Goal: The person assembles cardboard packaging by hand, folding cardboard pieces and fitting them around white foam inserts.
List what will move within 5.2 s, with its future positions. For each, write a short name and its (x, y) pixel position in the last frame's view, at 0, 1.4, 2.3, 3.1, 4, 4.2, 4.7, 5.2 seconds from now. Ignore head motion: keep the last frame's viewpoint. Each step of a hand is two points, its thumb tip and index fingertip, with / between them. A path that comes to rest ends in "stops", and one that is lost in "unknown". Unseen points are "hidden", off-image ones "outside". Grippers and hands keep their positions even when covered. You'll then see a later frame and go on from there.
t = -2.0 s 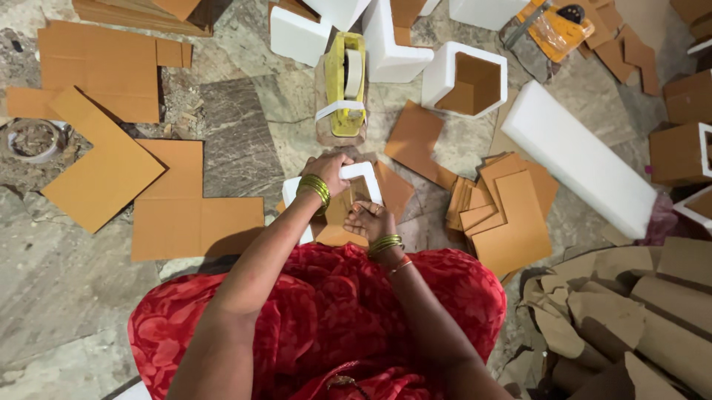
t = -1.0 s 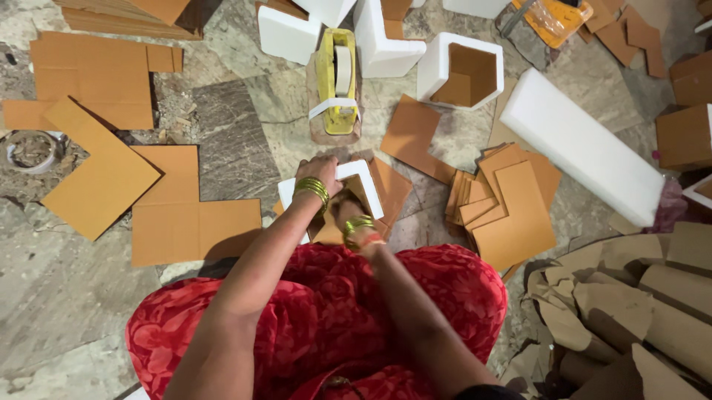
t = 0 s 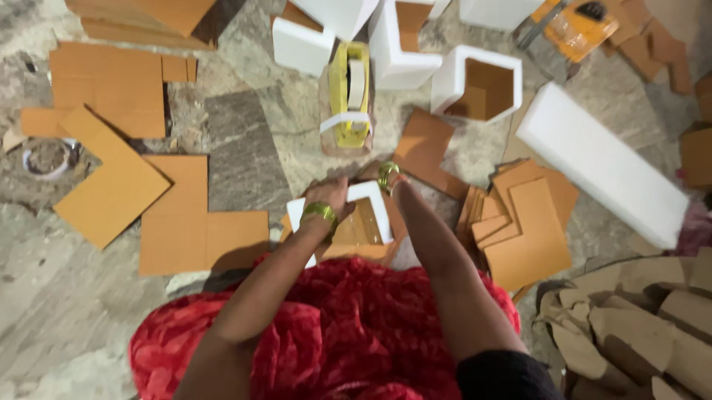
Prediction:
white foam insert with cardboard lining: (340, 220) (343, 222) (366, 215) (373, 213) (368, 214) (416, 199) (439, 187) (399, 226)
L-shaped cardboard piece with narrow flap: (113, 183) (113, 183) (113, 183) (88, 186) (156, 122) (276, 190) (331, 205) (334, 222)
left hand: (352, 205)/(341, 185) (300, 195)/(296, 160) (175, 172)/(125, 151) (146, 170)/(97, 162) (145, 117)/(109, 86) (257, 174)/(253, 161) (292, 206)/(285, 194) (315, 197)/(324, 191)
right hand: (370, 175)/(371, 174) (359, 198)/(363, 177) (388, 202)/(400, 186) (391, 203)/(403, 186) (396, 195)/(402, 179) (433, 196)/(456, 180) (461, 191)/(488, 185) (427, 223)/(435, 204)

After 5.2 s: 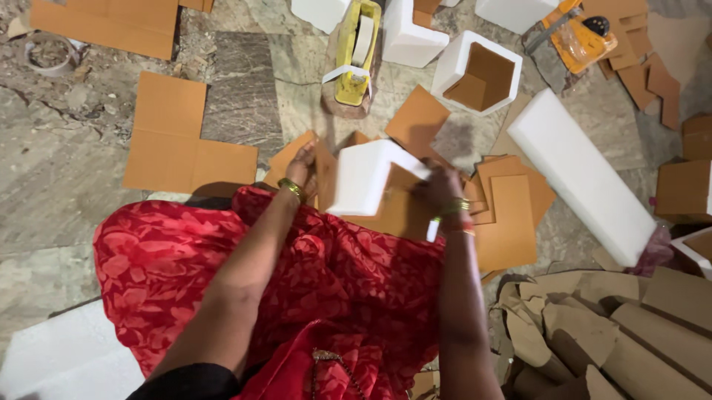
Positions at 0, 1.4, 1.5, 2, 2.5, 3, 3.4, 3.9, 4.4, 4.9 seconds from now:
white foam insert with cardboard lining: (384, 189) (372, 184) (371, 186) (365, 187) (366, 188) (366, 187) (366, 184) (370, 186) (373, 187) (374, 191)
L-shaped cardboard piece with narrow flap: (325, 176) (321, 166) (321, 168) (322, 169) (320, 167) (319, 168) (322, 172) (337, 160) (338, 163) (349, 145)
left hand: (312, 148)/(321, 144) (294, 153)/(296, 148) (294, 154)/(296, 148) (297, 152)/(297, 142) (297, 152)/(297, 144) (295, 151)/(296, 145) (313, 156)/(313, 147) (335, 165)/(333, 155) (355, 188)/(336, 155) (348, 189)/(337, 152)
right hand: (410, 191)/(420, 174) (395, 173)/(397, 155) (389, 174)/(394, 153) (377, 172)/(380, 156) (375, 171)/(385, 155) (375, 173)/(385, 158) (368, 174)/(381, 164) (368, 177)/(377, 166) (368, 178)/(377, 167) (374, 147)/(384, 140)

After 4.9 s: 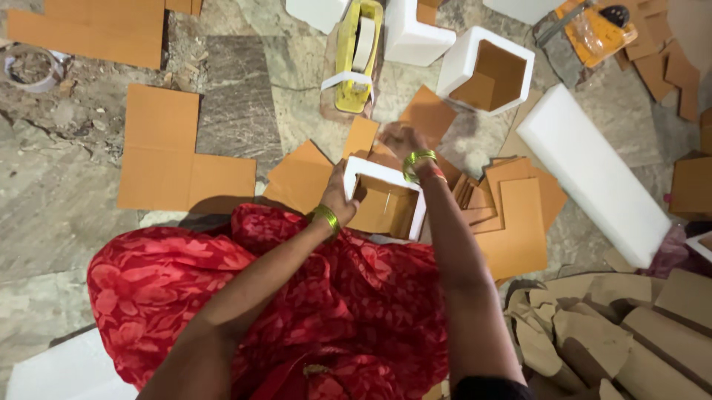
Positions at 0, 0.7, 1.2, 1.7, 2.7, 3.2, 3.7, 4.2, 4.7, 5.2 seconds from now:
white foam insert with cardboard lining: (382, 200) (384, 194) (386, 198) (363, 180) (369, 176) (371, 179) (365, 177) (361, 178) stops
L-shaped cardboard piece with narrow flap: (354, 150) (358, 150) (363, 154) (347, 134) (341, 130) (343, 131) (337, 132) (333, 136) stops
left hand: (354, 199)/(341, 160) (356, 195)/(338, 150) (357, 190)/(348, 150) (344, 163)/(339, 127) (343, 163)/(339, 124) (342, 164)/(338, 124) (337, 166)/(331, 126) (340, 169)/(329, 132) stops
right hand: (380, 150)/(390, 142) (374, 160)/(368, 152) (374, 174)/(377, 151) (357, 167)/(365, 151) (372, 170)/(366, 169) (355, 173)/(355, 173) (347, 171)/(350, 173) (360, 109)/(357, 111) (361, 113)/(360, 112) (364, 106)/(365, 110)

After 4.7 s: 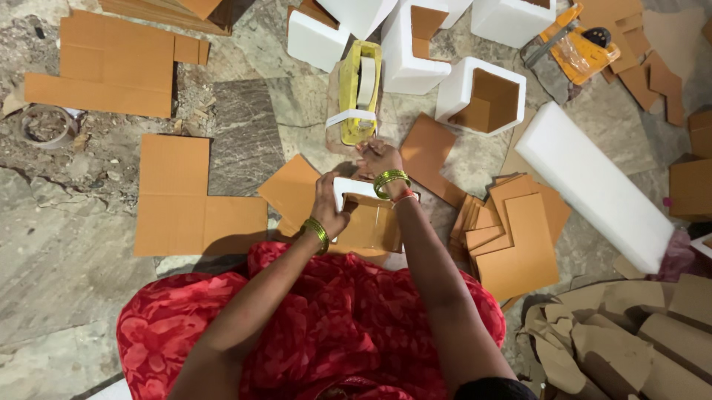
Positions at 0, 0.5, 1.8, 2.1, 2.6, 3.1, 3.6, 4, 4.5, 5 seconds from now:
white foam insert with cardboard lining: (368, 214) (366, 213) (377, 224) (380, 222) (370, 207) (367, 216) (373, 222) stops
left hand: (348, 206)/(334, 171) (344, 207)/(334, 172) (349, 215)/(345, 182) (352, 222)/(344, 196) (352, 176)/(367, 156) (354, 190)/(366, 168) (354, 198)/(369, 175) (362, 196)/(365, 176) (360, 198)/(360, 178) (364, 197)/(355, 169)
right hand: (363, 148)/(362, 147) (365, 140)/(366, 144) (353, 202)/(362, 190) (365, 204)/(378, 192) (376, 103)/(382, 115) (381, 161)/(382, 163) (359, 206)/(359, 204) (366, 198)/(360, 206) (359, 148)/(360, 147) (358, 174)/(362, 167)

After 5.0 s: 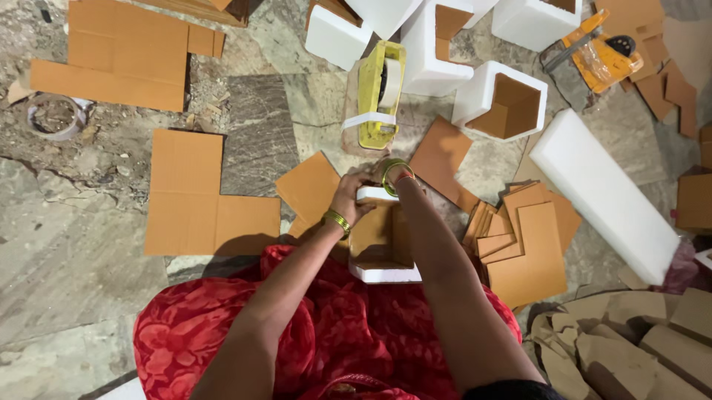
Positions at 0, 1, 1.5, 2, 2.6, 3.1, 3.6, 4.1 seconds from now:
white foam insert with cardboard lining: (383, 234) (380, 221) (365, 219) (365, 217) (366, 215) (360, 216) stops
left hand: (375, 206)/(367, 178) (374, 203)/(366, 187) (365, 200)/(373, 183) (367, 196)/(374, 184) (365, 193)/(369, 177) (366, 192)/(370, 179) (367, 199)/(370, 178) (371, 201)/(366, 182)
right hand: (366, 178)/(371, 172) (398, 203)/(414, 187) (385, 195)/(392, 180) (390, 194)/(391, 172) (384, 118)/(384, 116) (398, 193)/(387, 198) (371, 209)/(368, 208) (364, 204)/(364, 203)

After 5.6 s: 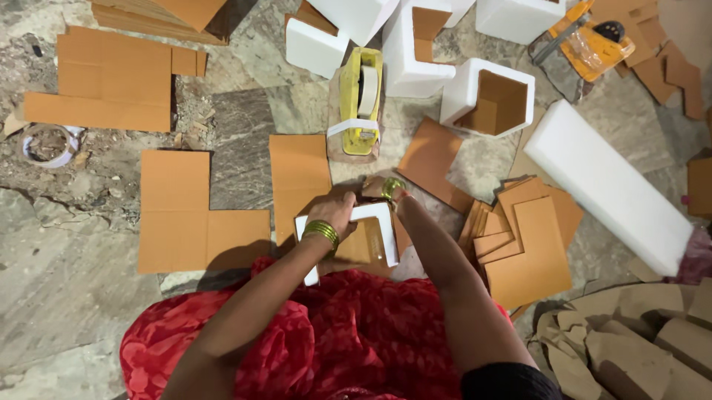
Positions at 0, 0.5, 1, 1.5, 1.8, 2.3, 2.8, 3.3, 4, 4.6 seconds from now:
white foam insert with cardboard lining: (348, 239) (344, 262) (345, 284) (354, 289) (362, 254) (366, 216) (401, 202) (366, 204) (358, 232) (353, 220)
L-shaped cardboard piece with narrow flap: hidden (340, 238) (345, 263) (352, 269) (392, 223) (396, 192) (400, 163) (373, 190) (358, 236) (355, 223)
left hand: (355, 226)/(349, 198) (355, 253)/(358, 237) (353, 292)/(359, 282) (361, 295)/(365, 290) (340, 242)/(330, 234) (339, 214)/(326, 216) (341, 215)/(307, 190) (374, 205)/(349, 175) (353, 205)/(344, 187) (349, 187)/(340, 174)
right hand: (360, 192)/(363, 192) (361, 221)/(364, 215) (375, 214)/(385, 191) (384, 221)/(401, 197) (407, 208)/(411, 194) (429, 208)/(429, 181) (419, 206)/(446, 180) (360, 252)/(365, 224) (378, 208)/(380, 183) (377, 125)/(379, 126)

